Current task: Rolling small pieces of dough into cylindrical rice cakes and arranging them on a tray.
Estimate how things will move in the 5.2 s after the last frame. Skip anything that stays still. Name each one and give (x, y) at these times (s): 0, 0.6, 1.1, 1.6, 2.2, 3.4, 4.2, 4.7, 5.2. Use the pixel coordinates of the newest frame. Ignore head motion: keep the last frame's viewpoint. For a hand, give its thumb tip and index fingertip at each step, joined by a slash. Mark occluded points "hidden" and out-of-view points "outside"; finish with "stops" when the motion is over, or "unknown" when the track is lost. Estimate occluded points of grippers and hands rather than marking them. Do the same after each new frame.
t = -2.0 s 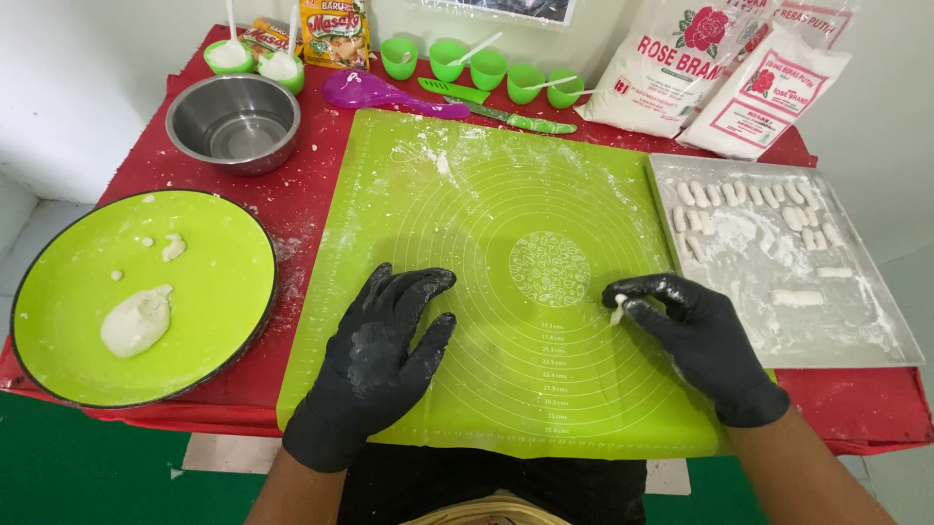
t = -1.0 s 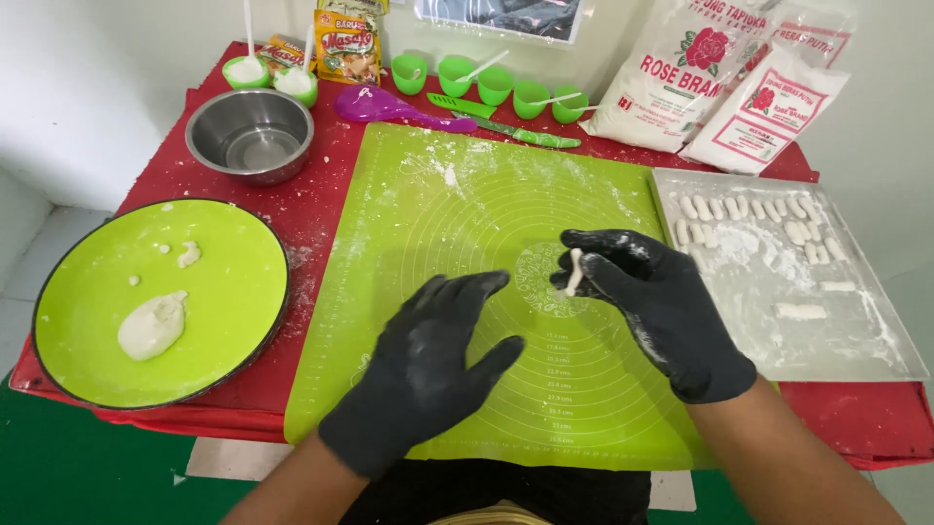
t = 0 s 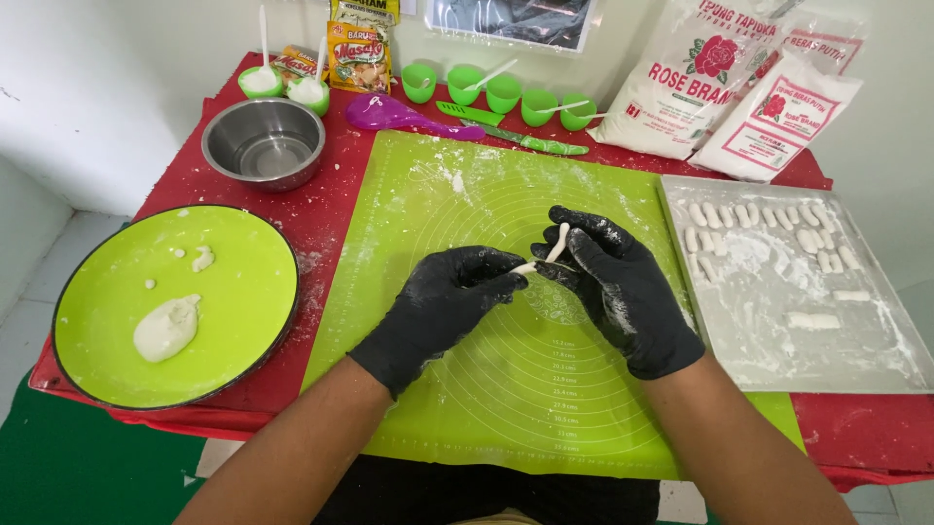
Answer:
small white dough cylinder: (559, 242) (697, 245) (745, 264) (733, 269) (736, 272) stops
small white dough piece: (522, 268) (516, 268) (516, 268) (515, 267) (514, 267) (511, 259) (517, 273) (519, 279) (524, 291)
left hand: (521, 283)/(521, 261) (514, 279)/(515, 264) (515, 278)/(517, 266) (517, 278)/(517, 265) (517, 276)/(516, 266) (515, 271)/(510, 228) (515, 278)/(510, 231) (512, 279)/(507, 234) (522, 301)/(515, 247)
right hand: (570, 232)/(557, 212) (699, 244)/(684, 218) (750, 254)/(746, 246) (730, 263)/(741, 248) (733, 268)/(744, 249) (519, 269)/(510, 240) (520, 280)/(510, 257) (527, 279)/(517, 266) (514, 303)/(511, 276)

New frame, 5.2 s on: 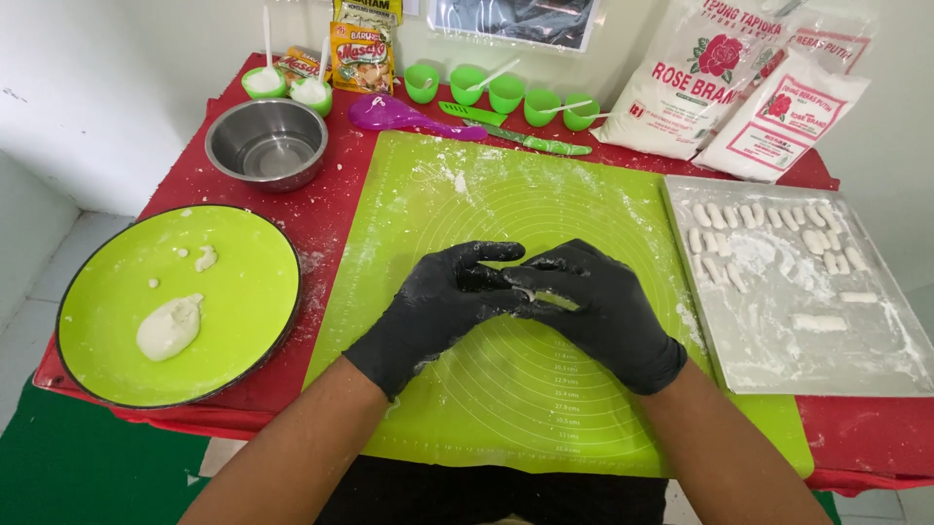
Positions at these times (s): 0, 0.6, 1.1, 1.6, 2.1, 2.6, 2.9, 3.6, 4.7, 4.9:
small white dough piece: (527, 293) (532, 291) (526, 296) (542, 258) (545, 258) hidden hidden hidden hidden (558, 316)
left hand: (524, 303)/(518, 248) (522, 288)/(519, 248) (520, 302)/(514, 247) (497, 246)/(486, 207) (452, 252)/(460, 206) (430, 343)/(427, 288) (432, 342)/(432, 297) stops
right hand: (517, 304)/(513, 278) (523, 302)/(530, 276) (516, 302)/(520, 282) (537, 263)/(538, 243) (544, 264)/(541, 242) (528, 311)/(525, 250) (553, 378)/(531, 314) (476, 280)/(475, 214) (558, 366)/(535, 305) (581, 329)/(574, 286)

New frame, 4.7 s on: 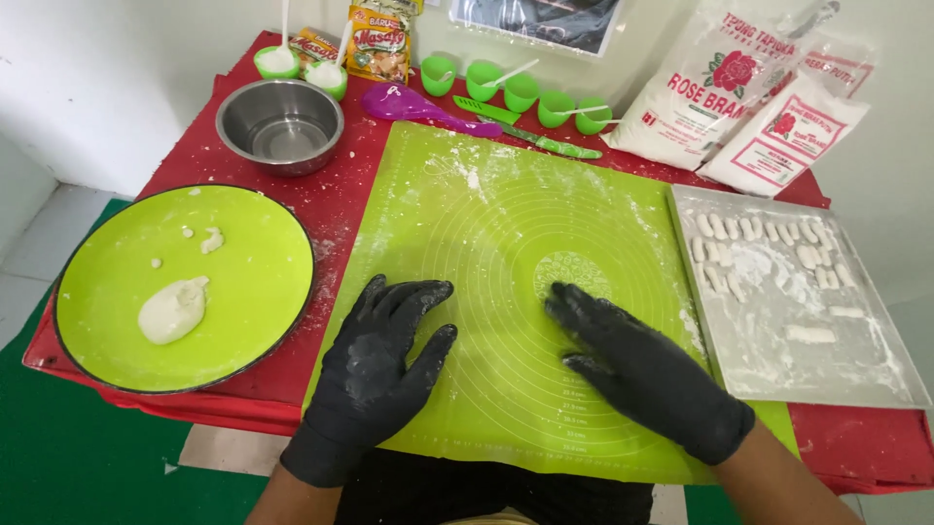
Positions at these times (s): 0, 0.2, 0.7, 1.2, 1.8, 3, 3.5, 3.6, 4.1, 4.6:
small white dough piece: hidden (566, 313) (523, 283) (472, 247) (281, 117) (315, 84) (516, 197) (531, 207) (557, 227) (544, 230)
left hand: (444, 331)/(446, 294) (444, 331)/(447, 293) (444, 330)/(444, 292) (433, 329)/(433, 291) (424, 325)/(421, 287) (426, 322)/(424, 290) (433, 320)/(438, 283) (454, 317)/(461, 273) (550, 231)/(553, 217) (527, 233)/(531, 212)
right hand: (566, 362)/(547, 302) (588, 328)/(584, 285) (578, 339)/(546, 321) (479, 255)/(463, 243) (293, 121)/(286, 102) (324, 85)/(311, 75) (532, 190)/(498, 196) (544, 204)/(514, 204) (538, 232)/(558, 207) (534, 235)/(544, 207)

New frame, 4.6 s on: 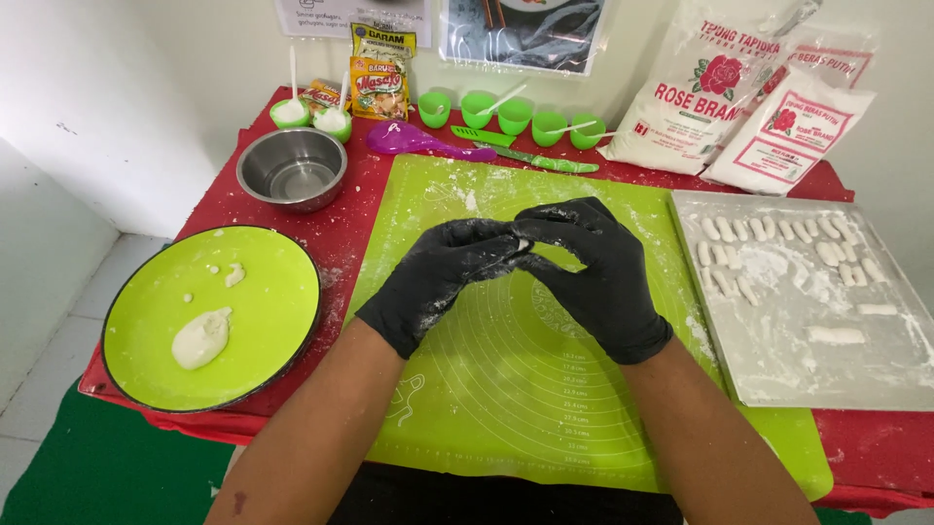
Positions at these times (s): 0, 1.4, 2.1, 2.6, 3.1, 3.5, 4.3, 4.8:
small white dough piece: (522, 244) (515, 242) (524, 237) (523, 239) (527, 251) (567, 217) (574, 276) (578, 310)
left hand: (510, 247)/(515, 228) (508, 240)/(517, 227) (505, 233)/(510, 219) (521, 246)/(519, 221) (521, 252)/(521, 232) (505, 233)/(506, 215) (465, 202)/(484, 204) (470, 215)/(491, 208)
right hand: (512, 248)/(516, 222) (522, 239)/(517, 222) (520, 242)/(523, 217) (516, 245)/(526, 217) (508, 254)/(517, 229) (548, 220)/(558, 208) (544, 307)/(538, 259) (606, 348)/(599, 293)

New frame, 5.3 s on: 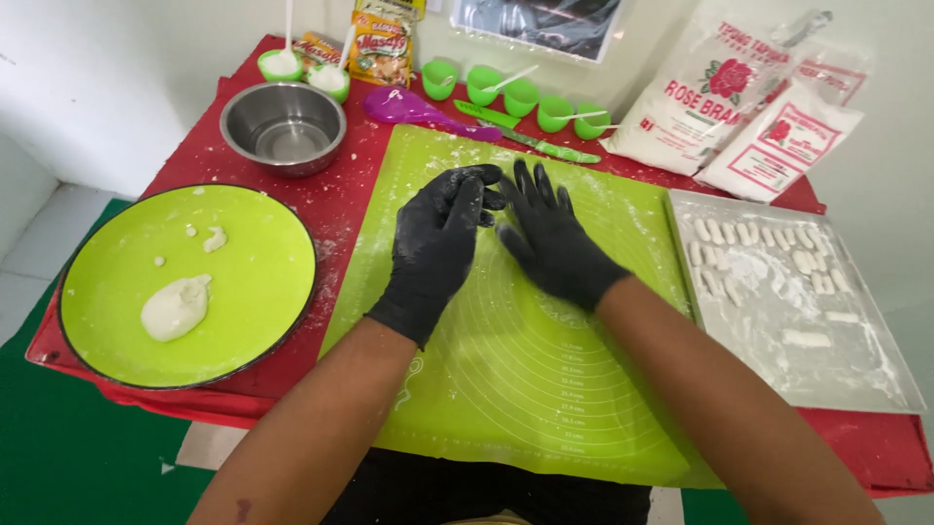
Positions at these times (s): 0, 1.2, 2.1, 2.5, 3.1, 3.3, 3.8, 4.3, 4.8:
small white dough piece: hidden (593, 319) (589, 306) (586, 300) hidden hidden hidden hidden hidden
left hand: (472, 178)/(490, 170) (475, 188)/(498, 178) (472, 178)/(494, 172) (482, 194)/(504, 182) (483, 187)/(502, 180) (476, 187)/(498, 181) (483, 193)/(504, 184) (507, 213)/(520, 206) (509, 214)/(519, 207)
right hand: (500, 230)/(496, 177) (580, 347)/(588, 270) (499, 223)/(496, 170) (578, 396)/(565, 320) (512, 270)/(513, 208) (507, 195)/(487, 148) (535, 268)/(538, 258) (539, 275)/(537, 274) (541, 286)/(538, 272)

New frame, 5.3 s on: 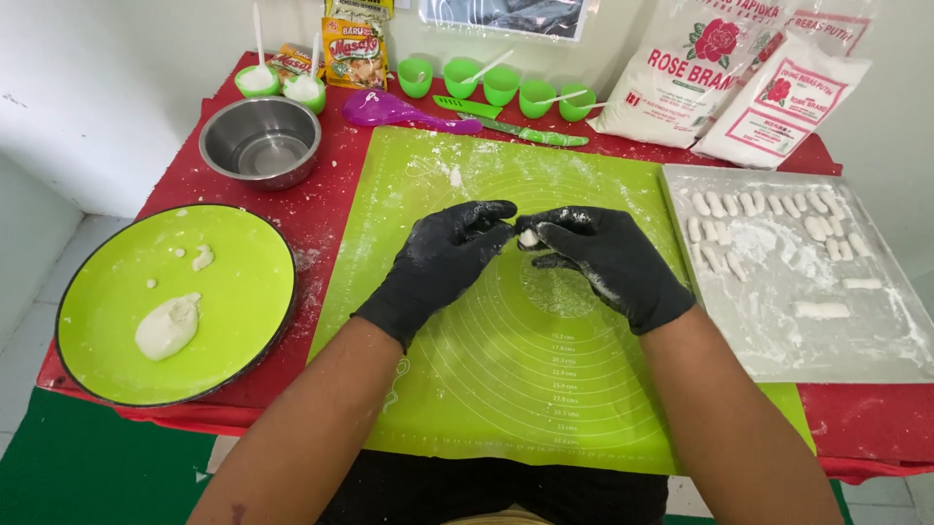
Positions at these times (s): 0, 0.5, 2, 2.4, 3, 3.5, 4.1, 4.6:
small white dough piece: (528, 238) hidden (518, 223) (502, 208) (500, 202) (521, 225) (521, 231) (532, 231)
left hand: (504, 232)/(510, 209) (504, 238)/(505, 212) (505, 231)/(506, 202) (493, 218)/(494, 188) (493, 216)/(489, 181) (506, 215)/(509, 200) (505, 235)/(509, 212) (504, 223)/(517, 217)
right hand: (526, 231)/(515, 225) (516, 241)/(514, 222) (524, 224)/(523, 197) (548, 204)/(552, 179) (602, 178)/(580, 160) (528, 224)/(521, 200) (515, 230)/(515, 206) (520, 230)/(523, 208)

